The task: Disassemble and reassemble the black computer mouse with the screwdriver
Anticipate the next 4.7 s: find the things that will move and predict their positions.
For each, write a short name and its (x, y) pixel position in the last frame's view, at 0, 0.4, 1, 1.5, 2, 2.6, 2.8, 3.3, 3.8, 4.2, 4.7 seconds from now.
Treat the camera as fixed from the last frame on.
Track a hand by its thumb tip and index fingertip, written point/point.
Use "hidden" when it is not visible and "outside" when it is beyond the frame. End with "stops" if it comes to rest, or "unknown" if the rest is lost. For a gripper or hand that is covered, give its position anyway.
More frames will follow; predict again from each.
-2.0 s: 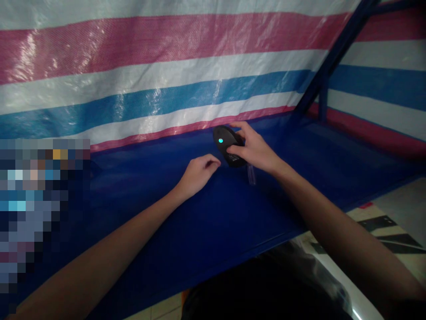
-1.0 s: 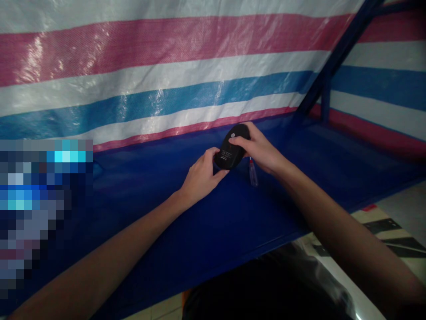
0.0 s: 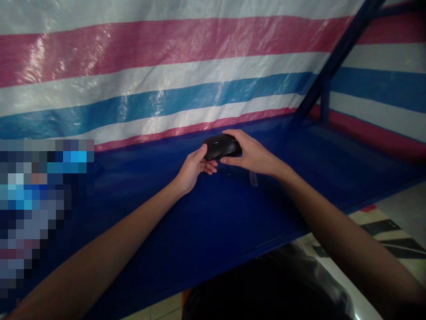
black computer mouse (base): (222, 149) (222, 151) (223, 159) (223, 160) (224, 162) stops
black mouse top shell: (222, 145) (223, 147) (223, 154) (223, 156) (224, 159) stops
left hand: (206, 143)/(215, 156) (218, 154)/(211, 141) (223, 165)/(214, 148) (224, 167)/(213, 148) (223, 169)/(215, 150) (223, 170)/(216, 151) stops
right hand: (222, 161)/(220, 134) (222, 162)/(222, 140) (224, 167)/(219, 145) (225, 169)/(218, 150) (227, 169)/(220, 157) (227, 168)/(220, 156) (228, 168)/(220, 155) (230, 168)/(220, 151) (230, 169)/(221, 154) stops

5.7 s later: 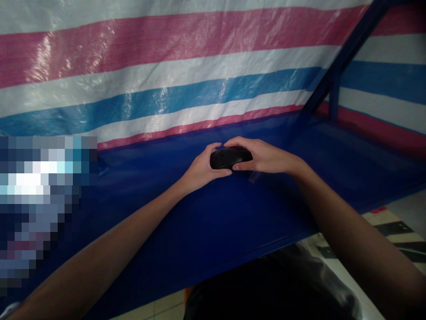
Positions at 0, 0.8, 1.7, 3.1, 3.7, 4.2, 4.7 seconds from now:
black mouse top shell: (231, 156) (236, 143) (236, 141) hidden hidden hidden hidden
small red mouse circuit board: hidden (229, 164) (229, 164) (221, 157) (223, 151) stops
left hand: (231, 173)/(223, 144) (230, 173)/(222, 142) (225, 166)/(223, 153) (220, 152)/(220, 148) (225, 156)/(214, 154) (219, 149)/(218, 153) (224, 156)/(219, 158)
right hand: (236, 167)/(224, 149) (238, 153)/(234, 135) (237, 151)/(234, 134) (225, 159)/(222, 158) (225, 155)/(228, 153) (226, 157)/(228, 154) (226, 155)/(228, 148)

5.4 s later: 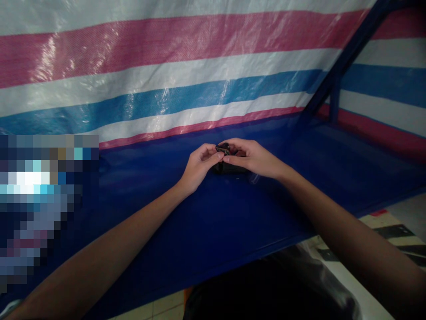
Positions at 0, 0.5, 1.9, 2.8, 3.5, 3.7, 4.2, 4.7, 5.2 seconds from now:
small red mouse circuit board: (224, 151) (223, 151) (225, 152) (223, 153) (225, 153) (224, 153) (227, 152) (230, 159) (227, 162)
left hand: (224, 154)/(220, 153) (223, 155)/(219, 155) (222, 152)/(221, 156) (221, 153)/(219, 156) (224, 156)/(223, 154) (223, 155)/(221, 155) (221, 158)/(223, 155) (220, 167)/(223, 167) (219, 169)/(219, 157)
right hand: (224, 160)/(219, 151) (225, 155)/(230, 151) (222, 161)/(218, 155) (225, 151)/(227, 153) (227, 154)/(224, 149) (226, 157)/(221, 144) (230, 158)/(225, 149) (230, 165)/(223, 158) (226, 167)/(218, 165)

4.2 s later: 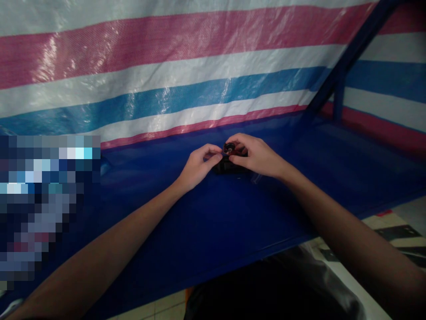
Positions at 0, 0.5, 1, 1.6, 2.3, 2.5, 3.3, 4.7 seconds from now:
black computer mouse (base): (233, 169) (230, 168) (228, 166) (225, 165) (225, 166) (225, 166) (234, 166) (233, 166)
small red mouse circuit board: (228, 151) (231, 158) (228, 161) (222, 162) (224, 161) (224, 162) (233, 165) (233, 165)
left hand: (222, 157)/(224, 155) (222, 166)/(224, 166) (220, 168)/(220, 156) (213, 166)/(218, 154) (214, 165)/(219, 157) (215, 165)/(220, 157) (216, 165)/(222, 159) (224, 166)/(227, 161)
right hand: (231, 158)/(226, 148) (231, 164)/(224, 157) (227, 166)/(219, 164) (222, 165)/(216, 163) (223, 164)/(218, 163) (225, 165)/(219, 165) (241, 148)/(227, 144) (240, 154)/(231, 144)

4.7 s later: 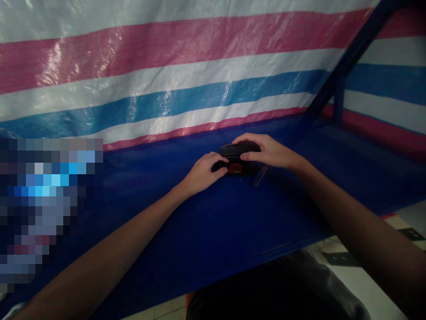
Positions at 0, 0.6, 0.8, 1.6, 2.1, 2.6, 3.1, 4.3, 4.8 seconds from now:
black computer mouse (base): (234, 168) (234, 170) (234, 170) (231, 169) (232, 169) (232, 169) (231, 171) (226, 163) (225, 161)
black mouse top shell: (240, 149) (236, 154) (234, 154) (231, 164) (232, 165) (232, 165) (231, 168) (226, 159) (225, 156)
left hand: (225, 168)/(228, 163) (226, 161)/(229, 148) (223, 157)/(225, 148) (231, 181)/(227, 148) (231, 179)/(226, 149) (232, 178)/(226, 151) (232, 178)/(228, 151) (214, 148)/(224, 152) (213, 147)/(223, 148)
right hand: (241, 156)/(232, 146) (238, 160)/(226, 148) (235, 158)/(225, 148) (232, 176)/(220, 161) (235, 176)/(222, 162) (234, 176)/(221, 163) (234, 179)/(218, 163) (228, 174)/(218, 149) (234, 140)/(224, 150)

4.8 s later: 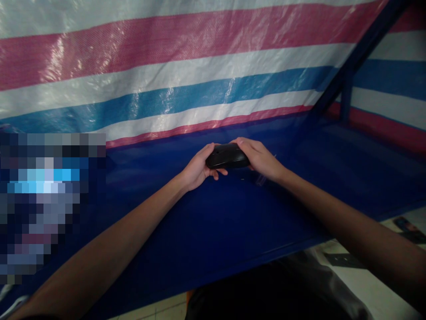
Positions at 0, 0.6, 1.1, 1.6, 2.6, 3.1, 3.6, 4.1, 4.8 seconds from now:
black computer mouse (base): (228, 159) (227, 159) (227, 162) (227, 163) (227, 163) (227, 163) (228, 163) (228, 163) (237, 163)
black mouse top shell: (228, 155) (227, 154) (227, 158) (227, 158) (227, 158) (227, 158) (228, 158) (228, 158) (237, 158)
left hand: (215, 145)/(225, 146) (212, 144)/(224, 147) (213, 146)/(223, 150) (214, 147)/(222, 150) (214, 147)/(222, 151) (216, 147)/(222, 151) (215, 147)/(222, 151) (215, 147)/(222, 151) (241, 175)/(234, 147)
right hand: (237, 138)/(226, 148) (237, 140)/(229, 149) (234, 146)/(232, 159) (234, 147)/(232, 161) (234, 148)/(231, 160) (234, 147)/(231, 160) (234, 148)/(232, 161) (234, 148)/(232, 161) (241, 138)/(241, 152)

